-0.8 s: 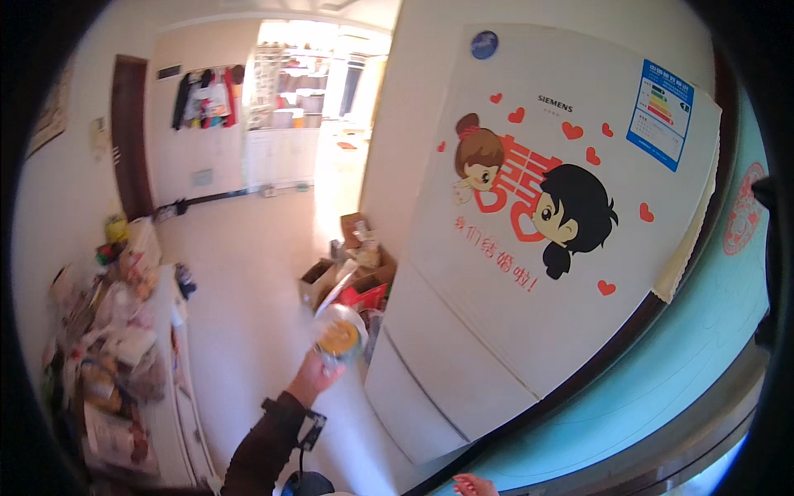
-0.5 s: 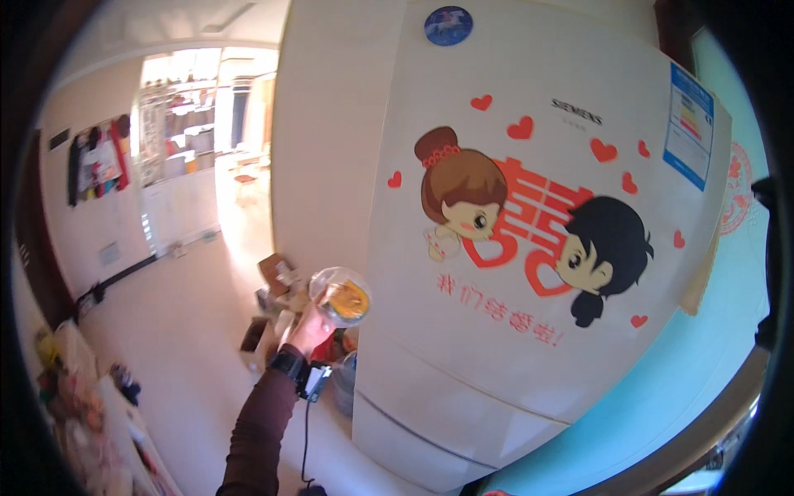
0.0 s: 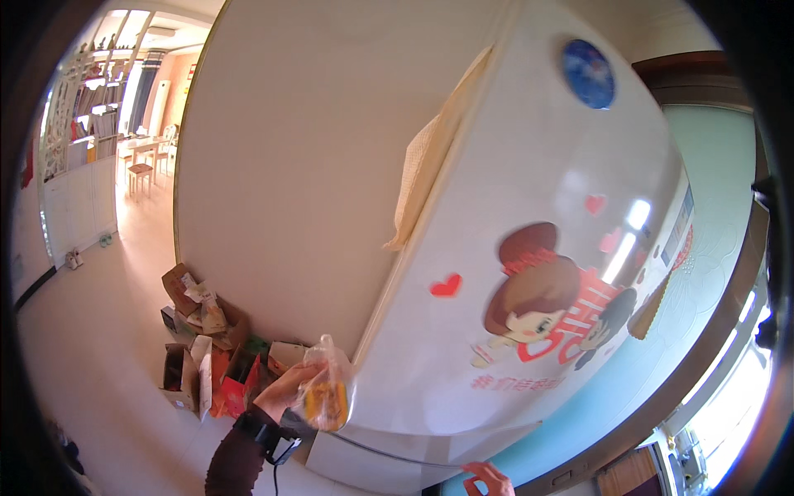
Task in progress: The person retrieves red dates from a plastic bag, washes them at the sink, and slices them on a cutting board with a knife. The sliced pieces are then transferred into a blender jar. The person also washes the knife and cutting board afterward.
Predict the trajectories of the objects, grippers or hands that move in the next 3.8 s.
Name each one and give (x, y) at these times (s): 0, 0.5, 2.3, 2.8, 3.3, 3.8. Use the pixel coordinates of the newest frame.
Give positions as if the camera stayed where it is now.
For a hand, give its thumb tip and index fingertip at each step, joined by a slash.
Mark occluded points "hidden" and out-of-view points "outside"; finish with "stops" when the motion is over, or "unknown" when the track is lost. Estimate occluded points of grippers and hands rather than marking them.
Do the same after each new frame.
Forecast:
plastic-wrapped bowl of food: (324, 394) (447, 293) hidden hidden hidden hidden
white upper refrigerator door with cartoon stickers: (546, 260) hidden (667, 462) hidden hidden hidden
left hand: (321, 358)/(338, 361) (416, 280)/(428, 276) outside outside outside outside

